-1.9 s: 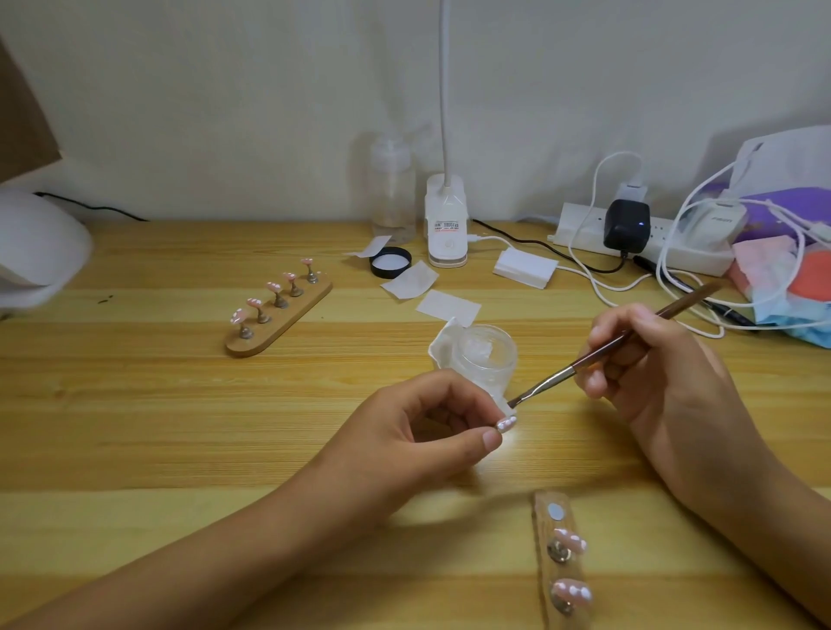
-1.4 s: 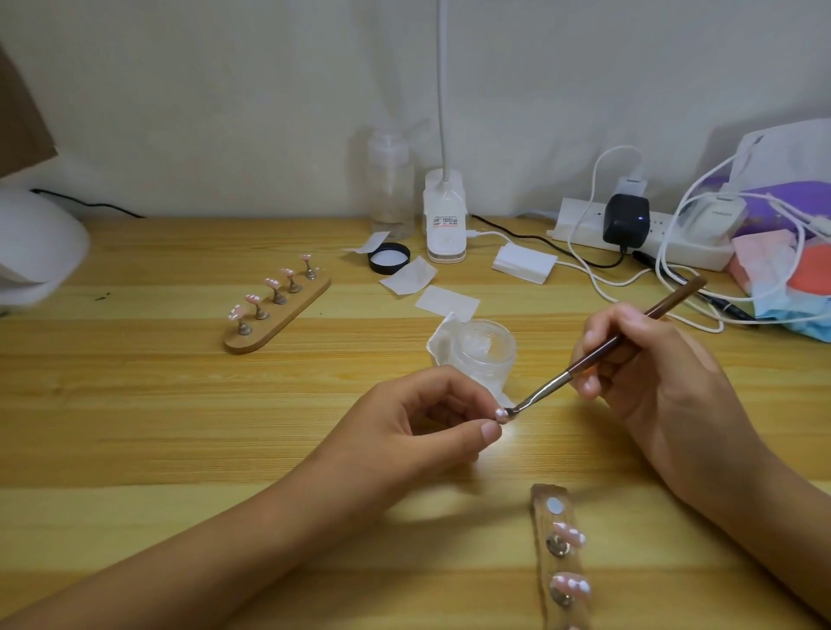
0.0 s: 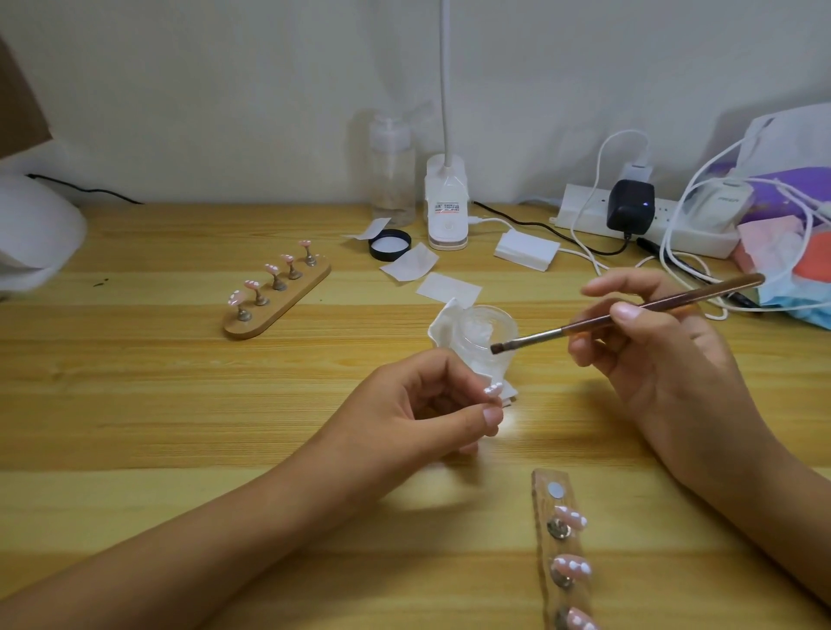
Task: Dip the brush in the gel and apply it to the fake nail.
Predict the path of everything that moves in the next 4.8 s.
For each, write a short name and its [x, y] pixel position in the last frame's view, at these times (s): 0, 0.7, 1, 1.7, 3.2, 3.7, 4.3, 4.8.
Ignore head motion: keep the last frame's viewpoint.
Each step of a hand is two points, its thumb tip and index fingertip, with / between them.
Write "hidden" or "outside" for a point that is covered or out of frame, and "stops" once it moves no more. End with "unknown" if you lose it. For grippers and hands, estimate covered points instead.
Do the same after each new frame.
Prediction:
brown-handled nail brush: [627, 313] [609, 299] [604, 303] [615, 324] [599, 336] [627, 319] [618, 319] [632, 307]
small pink fake nail on metal peg: [492, 391] [507, 395] [507, 399] [509, 399] [508, 411] [506, 393] [505, 401] [568, 471]
left hand: [507, 421]/[500, 406] [503, 413]/[506, 405] [495, 413]/[506, 407] [500, 408]/[507, 401] [504, 425]/[506, 418] [496, 411]/[512, 404] [511, 433]/[507, 425] [567, 484]/[573, 479]
right hand: [609, 311]/[590, 299] [607, 310]/[595, 287] [603, 315]/[586, 292] [622, 316]/[606, 320] [595, 327]/[586, 335] [630, 311]/[619, 318] [616, 318]/[599, 318] [628, 298]/[622, 300]

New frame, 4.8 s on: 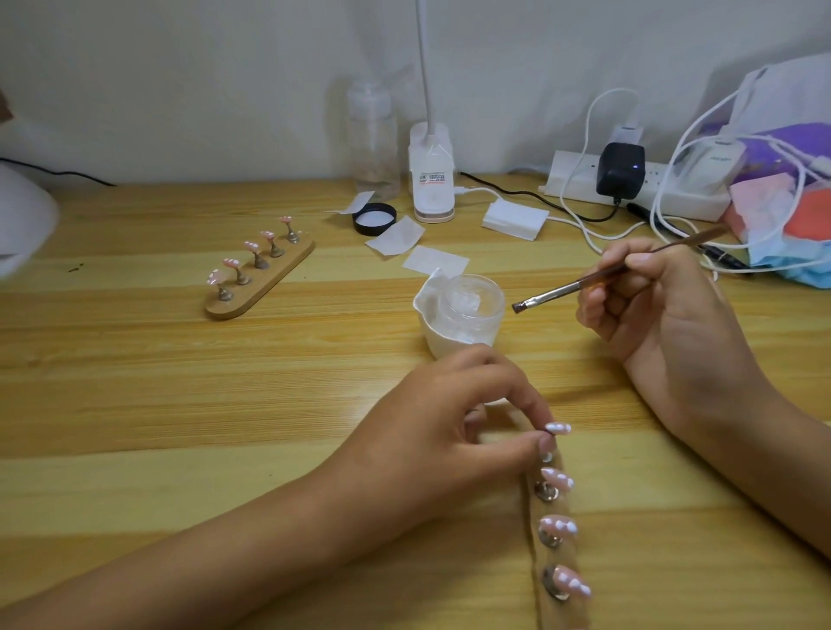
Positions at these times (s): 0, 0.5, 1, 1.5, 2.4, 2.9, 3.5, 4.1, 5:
brown-handled nail brush: [619, 269] [617, 271] [623, 258] [615, 258] [622, 256] [587, 279] [585, 301] [578, 323] [646, 243]
small pink fake nail on metal peg: [554, 434] [550, 438] [539, 406] stops
pink dotted fake nail on metal peg: [554, 482] [554, 482] [543, 443] [528, 410] [383, 282] [389, 284] [412, 288] [421, 293] [399, 279]
wooden nail display strip: [552, 534] [552, 534] [544, 504] stops
left hand: [554, 447]/[559, 441] [547, 456]/[551, 431] [532, 454]/[540, 437] [538, 424]/[534, 425] [398, 297]/[408, 285] [399, 286]/[405, 288] [426, 296]/[428, 303] [430, 306]/[438, 306] [418, 291]/[424, 288]
right hand: [616, 261]/[609, 262] [614, 262]/[608, 266] [618, 244]/[602, 234] [623, 244]/[589, 252] [615, 264]/[592, 247] [590, 281]/[551, 280] [570, 304]/[530, 302] [547, 318]/[522, 327] [647, 241]/[653, 232]

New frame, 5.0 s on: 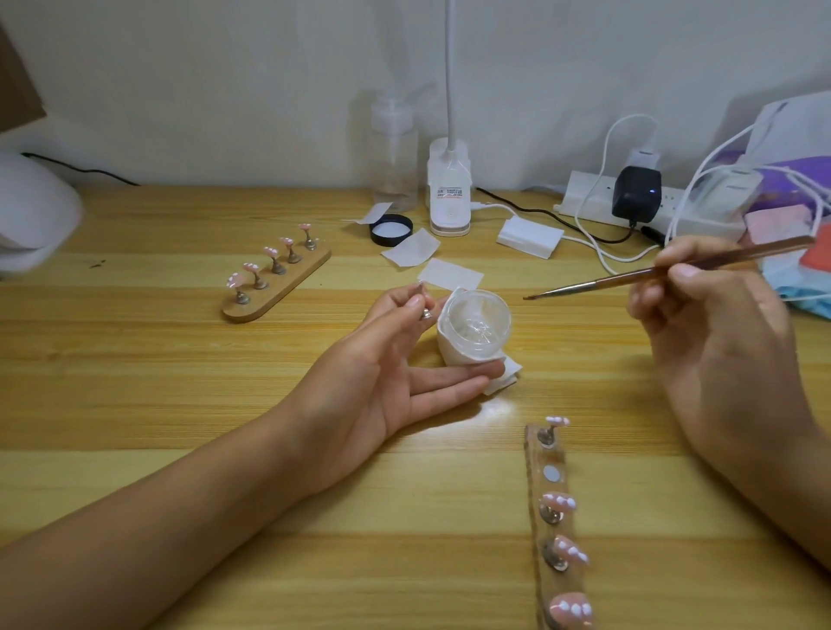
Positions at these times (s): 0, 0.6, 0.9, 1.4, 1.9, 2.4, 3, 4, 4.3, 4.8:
brown-handled nail brush: [666, 270] [627, 281] [642, 277] [646, 285] [632, 295] [627, 306] [631, 315] [633, 300] [632, 303] [629, 308]
pink dotted fake nail on metal peg: [421, 294] [425, 296] [424, 289] [423, 291] [508, 370] [499, 362] [491, 356] [490, 359] [493, 367] [504, 367]
left hand: [437, 306]/[442, 303] [443, 307]/[448, 316] [445, 301]/[447, 304] [441, 299]/[447, 301] [505, 387]/[512, 385] [500, 379]/[493, 377] [495, 380]/[496, 370] [499, 381]/[489, 376] [500, 388]/[506, 378] [498, 383]/[511, 381]
right hand: [666, 268]/[674, 261] [633, 264]/[632, 265] [648, 264]/[644, 261] [641, 292]/[634, 281] [639, 283]/[634, 286] [634, 306]/[619, 299] [644, 309]/[625, 306] [636, 301]/[617, 290] [639, 298]/[620, 297] [644, 303]/[627, 310]

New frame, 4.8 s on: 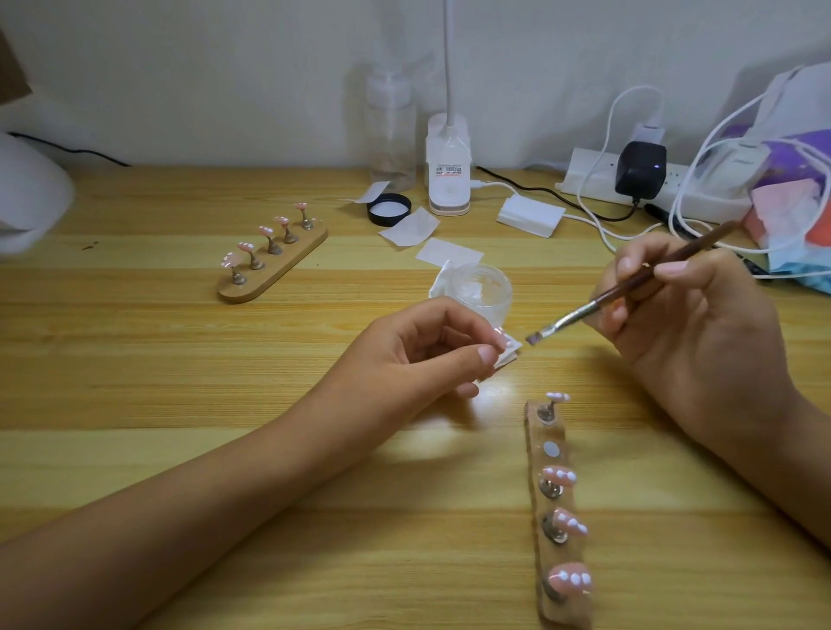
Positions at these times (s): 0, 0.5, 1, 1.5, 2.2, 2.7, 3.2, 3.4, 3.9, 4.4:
brown-handled nail brush: [632, 282] [614, 273] [614, 292] [623, 257] [606, 286] [646, 258] [615, 274] [608, 282] [626, 266] [611, 281]
pink dotted fake nail on metal peg: [504, 342] [501, 340] [506, 350] [509, 350] [512, 356] [509, 345] [498, 342] [499, 347] [501, 344] [502, 357]
left hand: [498, 358]/[511, 355] [494, 353]/[502, 352] [495, 362]/[505, 362] [501, 366]/[507, 365] [503, 366]/[509, 368] [501, 353]/[514, 350] [503, 368]/[505, 352] [502, 369]/[503, 357] [508, 370]/[501, 363] [502, 380]/[498, 370]
right hand: [647, 277]/[631, 283] [616, 265]/[614, 257] [606, 282]/[623, 277] [620, 257]/[625, 244] [612, 262]/[595, 275] [640, 241]/[641, 245] [612, 263]/[609, 265] [603, 274]/[599, 269] [622, 261]/[619, 256] [602, 280]/[598, 273]

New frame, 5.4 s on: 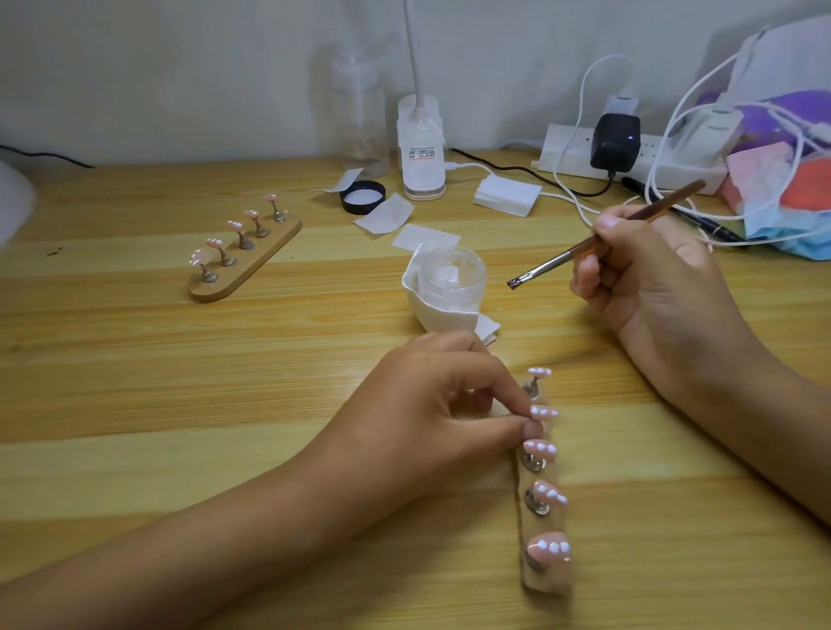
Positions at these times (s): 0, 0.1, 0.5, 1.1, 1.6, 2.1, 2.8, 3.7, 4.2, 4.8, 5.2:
brown-handled nail brush: [605, 235] [605, 235] [606, 233] [629, 210] [629, 212] [568, 256] [575, 280] [632, 235] [639, 233] [605, 228] [603, 241]
pink dotted fake nail on metal peg: [538, 452] [538, 452] [538, 446] [410, 287] [396, 260] [377, 254] [413, 263] [400, 256] [386, 252] [385, 255] [398, 257]
clear gel jar wrapped in tissue: [448, 287] [448, 287] [448, 287] [448, 287] [448, 287] [448, 284] [469, 289] [456, 282] [447, 279] [452, 289] [456, 291]
left hand: [545, 439]/[540, 421] [537, 428]/[538, 417] [543, 473]/[541, 448] [436, 308]/[438, 303] [421, 281]/[420, 259] [392, 255]/[399, 254] [428, 279]/[439, 275] [419, 271]/[422, 266] [412, 265]/[411, 264] [415, 268]/[411, 268] [426, 272]/[424, 265]
right hand: [592, 218]/[604, 218] [590, 218]/[602, 219] [594, 218]/[601, 219] [623, 209]/[604, 200] [608, 221]/[589, 204] [554, 262]/[521, 252] [552, 283]/[525, 274] [642, 226]/[614, 232] [649, 221]/[624, 230] [620, 241]/[613, 226] [622, 244]/[615, 238]

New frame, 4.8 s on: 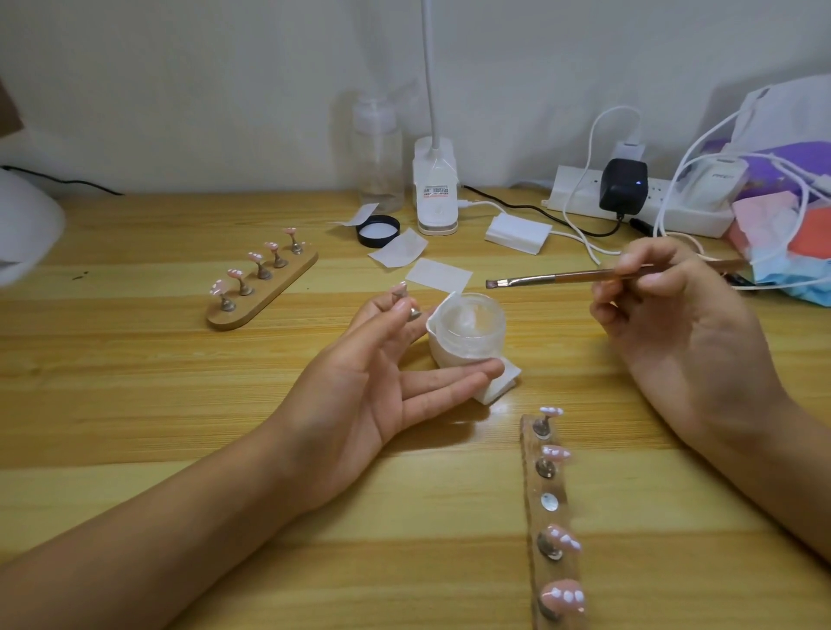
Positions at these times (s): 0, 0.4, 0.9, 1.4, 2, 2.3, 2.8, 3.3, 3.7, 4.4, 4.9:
brown-handled nail brush: [617, 274] [615, 285] [625, 273] [608, 285] [607, 296] [608, 301] [607, 298] [616, 292] [603, 299] [622, 286] [606, 307]
pink dotted fake nail on metal peg: [403, 296] [416, 298] [396, 297] [490, 357] [498, 368] [497, 373] [498, 376] [489, 365] [482, 367] [502, 378] [507, 391]
left hand: [432, 309]/[428, 308] [442, 313]/[440, 306] [419, 329]/[416, 318] [491, 379]/[483, 368] [500, 394]/[496, 385] [497, 399]/[489, 386] [493, 396]/[497, 385] [500, 393]/[489, 383] [499, 395]/[492, 386] [495, 398]/[515, 393] [495, 407]/[502, 409]
right hand: [632, 287]/[625, 274] [634, 289]/[627, 284] [652, 253]/[647, 258] [614, 258]/[600, 272] [609, 277]/[605, 286] [606, 284]/[596, 293] [606, 278]/[605, 290] [618, 279]/[606, 285] [603, 284]/[591, 295] [617, 275]/[614, 278] [595, 294]/[593, 297]

